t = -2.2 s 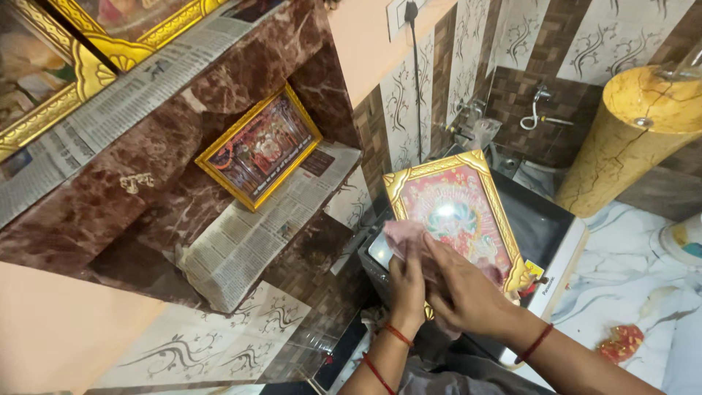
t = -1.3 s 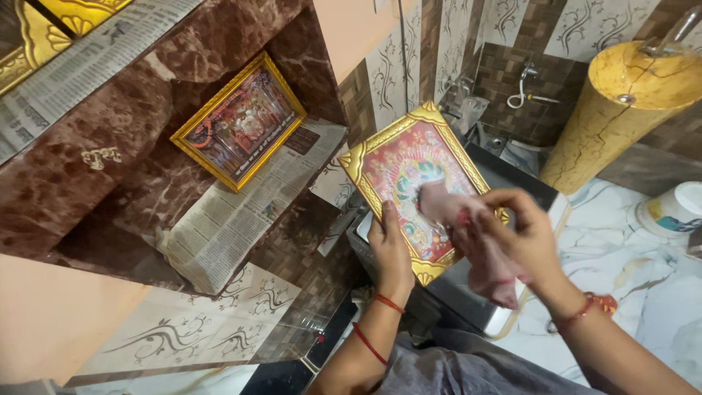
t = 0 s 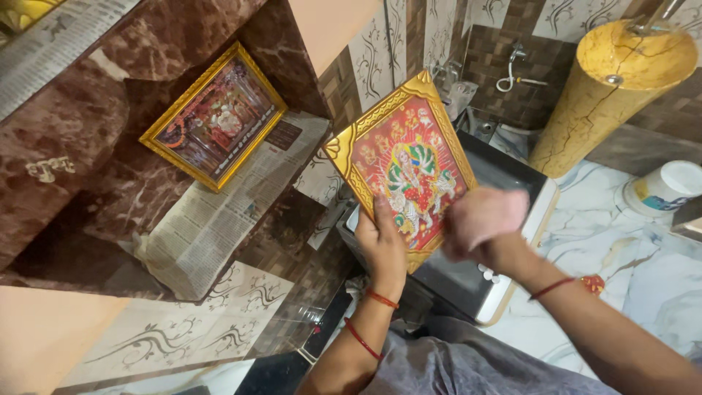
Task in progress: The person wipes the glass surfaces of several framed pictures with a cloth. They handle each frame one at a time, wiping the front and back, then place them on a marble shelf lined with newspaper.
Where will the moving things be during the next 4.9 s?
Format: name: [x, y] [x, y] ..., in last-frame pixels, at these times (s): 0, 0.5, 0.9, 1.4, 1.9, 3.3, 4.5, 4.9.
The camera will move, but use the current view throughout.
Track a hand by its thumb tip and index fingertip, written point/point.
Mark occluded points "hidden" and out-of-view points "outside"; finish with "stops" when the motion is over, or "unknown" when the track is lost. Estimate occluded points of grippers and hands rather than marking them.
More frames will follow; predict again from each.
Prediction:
gold-framed red goddess picture: [408, 176] [420, 164] [422, 166] [404, 163] [395, 163] [405, 162] [411, 175] [426, 193]
pink cloth: [485, 217] [480, 217] [466, 230] [478, 199] [473, 203] [482, 206] [470, 167] [443, 156]
left hand: [379, 197]/[392, 199] [392, 203]/[396, 198] [395, 205]/[399, 198] [378, 196]/[392, 195] [366, 192]/[377, 181] [381, 198]/[391, 197] [382, 197]/[393, 189] [392, 205]/[400, 208]
right hand: [458, 240]/[448, 216] [457, 237]/[447, 220] [450, 248]/[439, 229] [483, 223]/[473, 195] [456, 236]/[447, 202] [467, 230]/[467, 184] [457, 193]/[462, 164] [393, 197]/[391, 167]

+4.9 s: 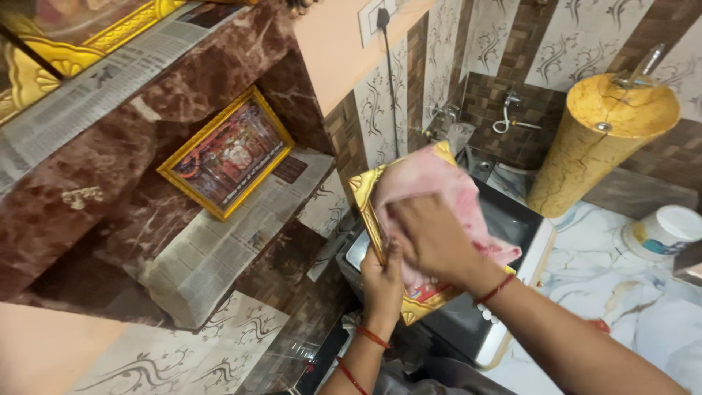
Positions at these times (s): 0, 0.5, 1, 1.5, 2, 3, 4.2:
gold-framed red goddess picture: [426, 230] [424, 235] [416, 231] [403, 229] [392, 215] [410, 227] [434, 253]
pink cloth: [441, 197] [440, 218] [437, 265] [421, 210] [427, 263] [383, 227] [442, 206]
left hand: [393, 241]/[400, 244] [396, 246]/[404, 247] [371, 246]/[388, 238] [368, 243]/[383, 237] [348, 245]/[363, 234] [388, 247]/[392, 249] [420, 268]/[411, 259]
right hand: [394, 234]/[392, 205] [398, 258]/[393, 228] [420, 311]/[401, 283] [415, 215]/[415, 182] [434, 313]/[417, 290] [370, 243]/[355, 193] [408, 242]/[402, 209]

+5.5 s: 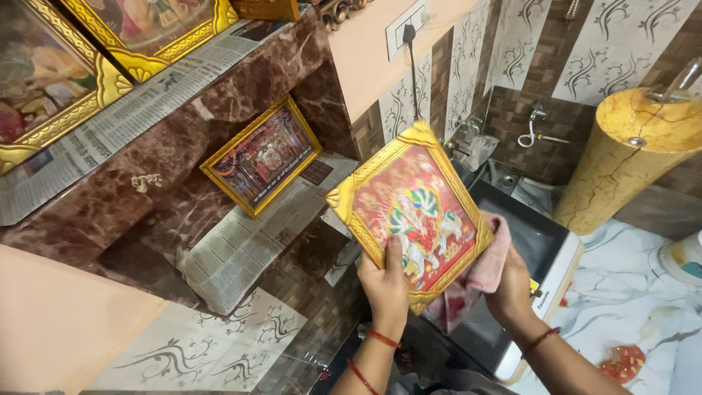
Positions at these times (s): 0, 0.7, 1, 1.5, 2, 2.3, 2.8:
gold-framed red goddess picture: [412, 217] [399, 199] [421, 219] [419, 233] [426, 224] [440, 232] [427, 227]
pink cloth: [480, 269] [424, 328] [470, 207] [416, 241] [475, 266] [460, 252] [443, 263]
left hand: [396, 238]/[396, 235] [383, 228]/[390, 222] [391, 234]/[401, 239] [368, 240]/[389, 228] [373, 236]/[395, 229] [392, 236]/[412, 236] [388, 242]/[407, 252]
right hand: [495, 239]/[484, 225] [426, 306]/[426, 293] [464, 211]/[468, 186] [388, 280]/[374, 258] [463, 314]/[431, 293] [418, 271]/[399, 232] [421, 296]/[405, 262]

